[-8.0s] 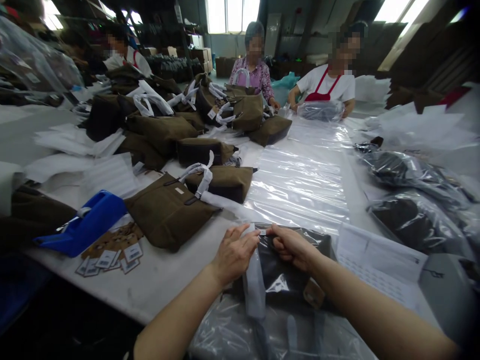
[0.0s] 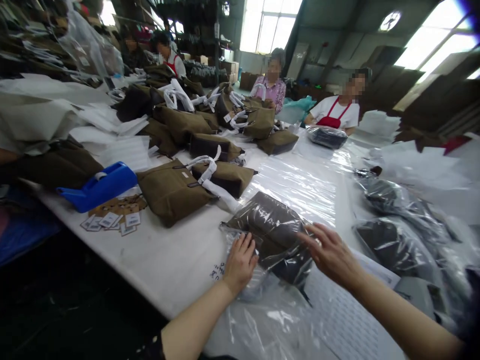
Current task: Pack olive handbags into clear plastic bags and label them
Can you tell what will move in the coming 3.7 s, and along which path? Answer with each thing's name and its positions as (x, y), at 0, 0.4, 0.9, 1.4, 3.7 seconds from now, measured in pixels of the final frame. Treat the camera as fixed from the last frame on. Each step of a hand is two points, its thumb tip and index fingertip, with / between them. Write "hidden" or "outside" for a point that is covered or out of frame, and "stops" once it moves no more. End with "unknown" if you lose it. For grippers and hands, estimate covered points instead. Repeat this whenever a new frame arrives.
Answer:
olive handbag packed in clear plastic: (274, 235) (281, 241) (279, 274) (277, 275) (284, 274)
left hand: (257, 256)/(257, 241) (234, 326)/(254, 306) (214, 319)/(216, 332) (233, 316)/(242, 299) (247, 291)/(249, 267)
right hand: (310, 252)/(297, 241) (307, 334)/(289, 320) (278, 325)/(277, 328) (262, 278)/(264, 274) (351, 294)/(357, 309)

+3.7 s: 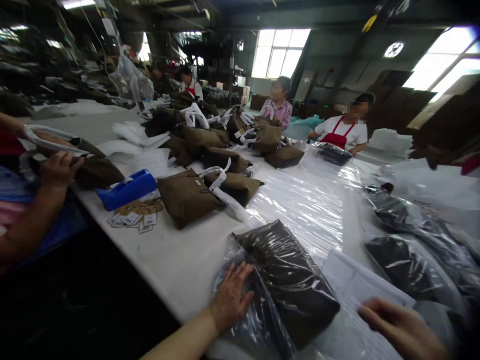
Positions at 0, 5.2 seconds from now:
olive handbag packed in clear plastic: (285, 280) outside
olive handbag with wrapped handles: (187, 198) (270, 308)
left hand: (248, 294)/(251, 270) (251, 293)/(271, 278)
right hand: (347, 299)/(356, 317) (325, 356)/(313, 291)

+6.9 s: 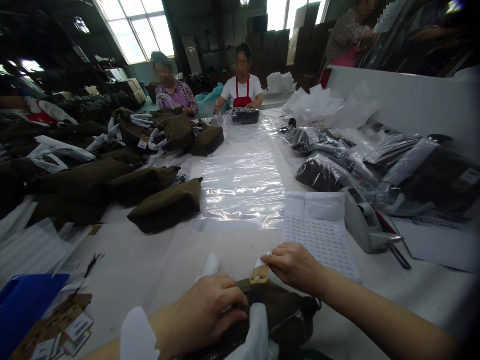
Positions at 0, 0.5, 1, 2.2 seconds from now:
olive handbag with wrapped handles: (259, 318) (213, 313) (221, 288) (237, 285)
left hand: (246, 320)/(249, 320) (188, 288)/(192, 287) (159, 295)/(190, 272) (238, 286)/(229, 256)
right hand: (272, 265)/(261, 265) (249, 279)/(242, 273) (258, 254)/(256, 233) (251, 277)/(243, 255)

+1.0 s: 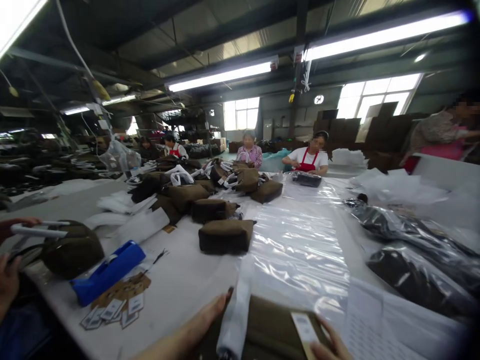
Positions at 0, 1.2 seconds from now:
olive handbag with wrapped handles: (270, 332) (281, 346)
left hand: (230, 296)/(245, 296) (282, 347)/(279, 304)
right hand: (314, 321)/(312, 295) (297, 350)/(293, 313)

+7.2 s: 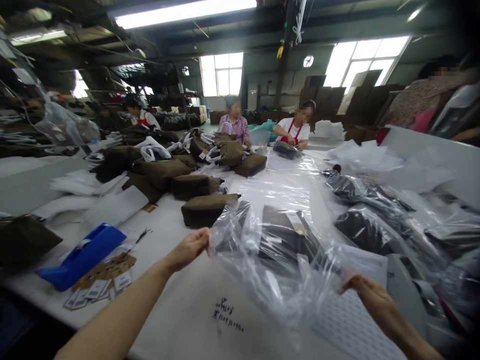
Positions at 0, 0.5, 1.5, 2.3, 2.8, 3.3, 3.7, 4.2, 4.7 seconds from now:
olive handbag with wrapped handles: (274, 240) (261, 288) (282, 265) stops
clear plastic bag: (274, 265) (268, 306) (327, 256) stops
white label sheet: (360, 268) (360, 268) (359, 265) (358, 254) (351, 256) (343, 262) (341, 264) (337, 256) (335, 261)
left hand: (211, 233)/(209, 244) (202, 322)/(207, 311) (331, 254)/(330, 256) (388, 295)/(370, 293) (366, 288)/(368, 297) (359, 288)/(360, 299) (364, 289)/(360, 299) stops
right hand: (350, 273)/(343, 285) outside (393, 293)/(402, 291) (389, 284)/(377, 291) (377, 285)/(375, 296) (374, 289)/(363, 290) (372, 292)/(366, 296) (372, 290)/(364, 296) (367, 293)/(359, 296)

